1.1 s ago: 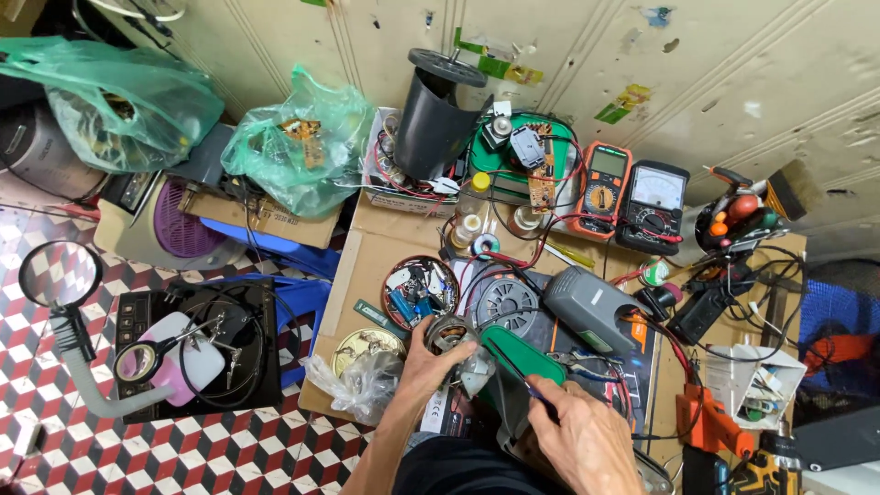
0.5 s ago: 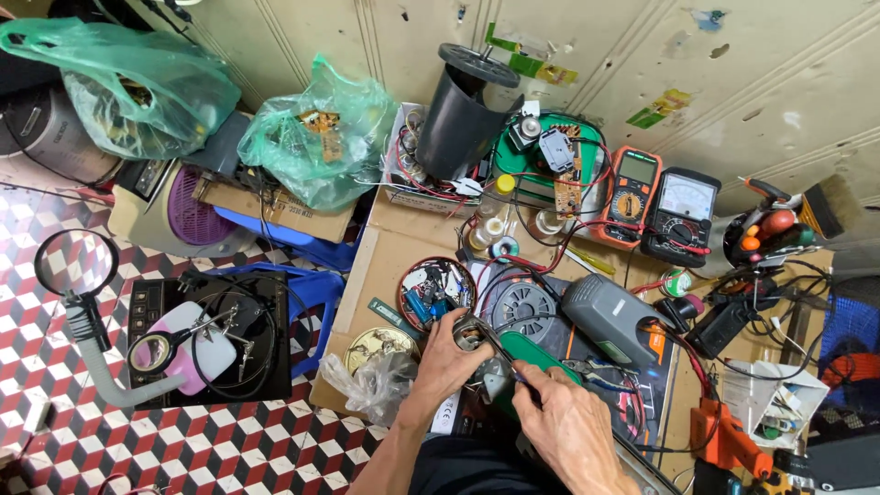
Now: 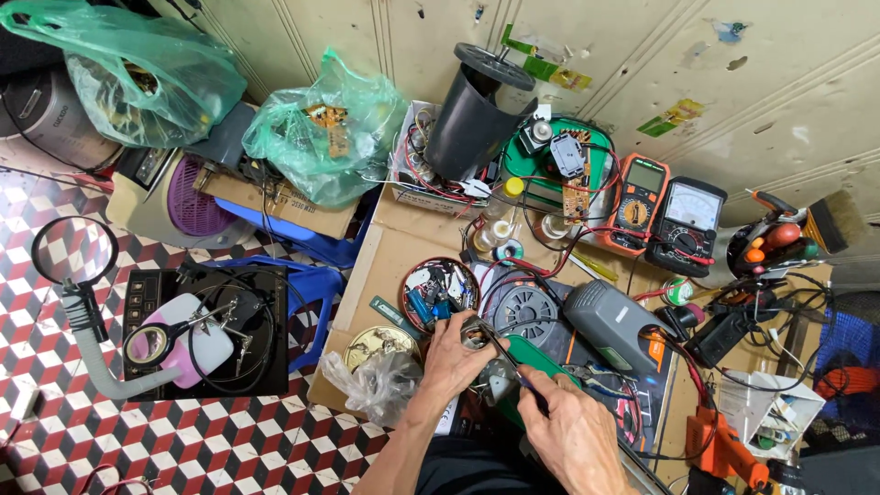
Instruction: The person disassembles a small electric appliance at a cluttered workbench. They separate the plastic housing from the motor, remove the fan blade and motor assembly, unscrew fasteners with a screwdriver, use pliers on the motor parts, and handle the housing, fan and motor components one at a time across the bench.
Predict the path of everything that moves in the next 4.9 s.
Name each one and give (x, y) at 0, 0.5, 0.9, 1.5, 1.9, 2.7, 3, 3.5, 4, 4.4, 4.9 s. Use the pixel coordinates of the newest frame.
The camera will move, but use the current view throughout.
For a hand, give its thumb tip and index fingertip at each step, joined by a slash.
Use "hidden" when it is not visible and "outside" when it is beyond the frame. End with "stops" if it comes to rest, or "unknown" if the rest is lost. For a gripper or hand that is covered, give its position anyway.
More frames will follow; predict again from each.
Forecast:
purple-handled screwdriver: (521, 377) (512, 361) (503, 345) (490, 340) (490, 341) (554, 384) (556, 392) (555, 387) (547, 383) stops
green and grey appliance body with motor: (517, 382) (513, 382) (505, 379) (499, 381) (498, 379) (514, 378) stops
left hand: (506, 348)/(469, 312) (511, 350)/(467, 313) (505, 345)/(475, 312) (504, 343)/(473, 309) (498, 342)/(473, 310) (501, 342)/(469, 310) (498, 337)/(474, 309) stops
right hand: (525, 393)/(524, 364) (526, 395)/(512, 360) (521, 377)/(512, 352) (520, 369)/(513, 347) (510, 366)/(511, 360) (558, 409)/(558, 372) (558, 410)/(556, 386) (556, 400)/(554, 380) (552, 400)/(551, 379) (552, 402)/(553, 382) (549, 407)/(550, 380)

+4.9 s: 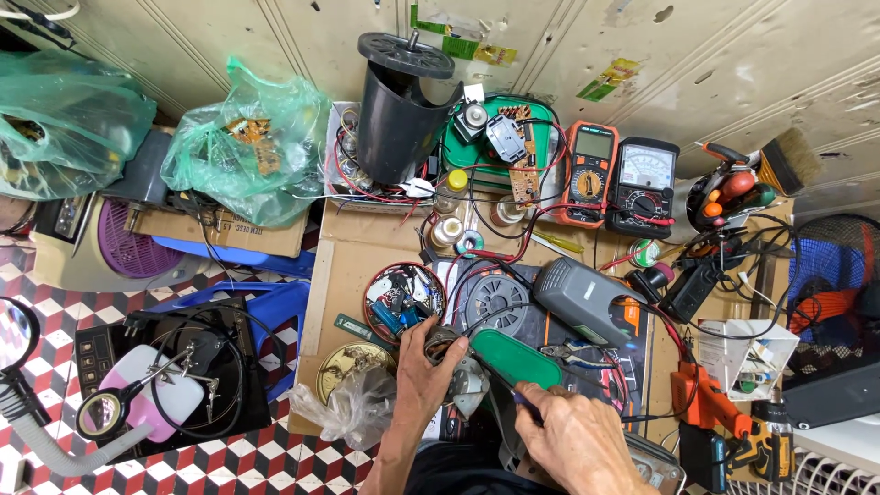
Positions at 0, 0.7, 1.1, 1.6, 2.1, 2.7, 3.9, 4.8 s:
purple-handled screwdriver: (517, 396) (502, 385) (499, 379) (495, 378) (494, 380) (615, 400) (668, 378) (668, 378)
green and grey appliance body with motor: (495, 382) (491, 383) (489, 379) (483, 379) (484, 381) (508, 396) (515, 394) (507, 390)
left hand: (463, 342)/(435, 318) (468, 348)/(434, 320) (464, 343)/(433, 323) (461, 341)/(433, 325) (461, 341)/(433, 326) (462, 341)/(433, 325) (427, 362)/(416, 355) (436, 333)/(444, 333)
right hand: (524, 414)/(524, 382) (523, 422)/(508, 379) (521, 415)/(506, 376) (508, 405)/(506, 383) (505, 401)/(503, 383) (608, 407)/(617, 388) (510, 436)/(522, 364) (508, 447)/(517, 375)

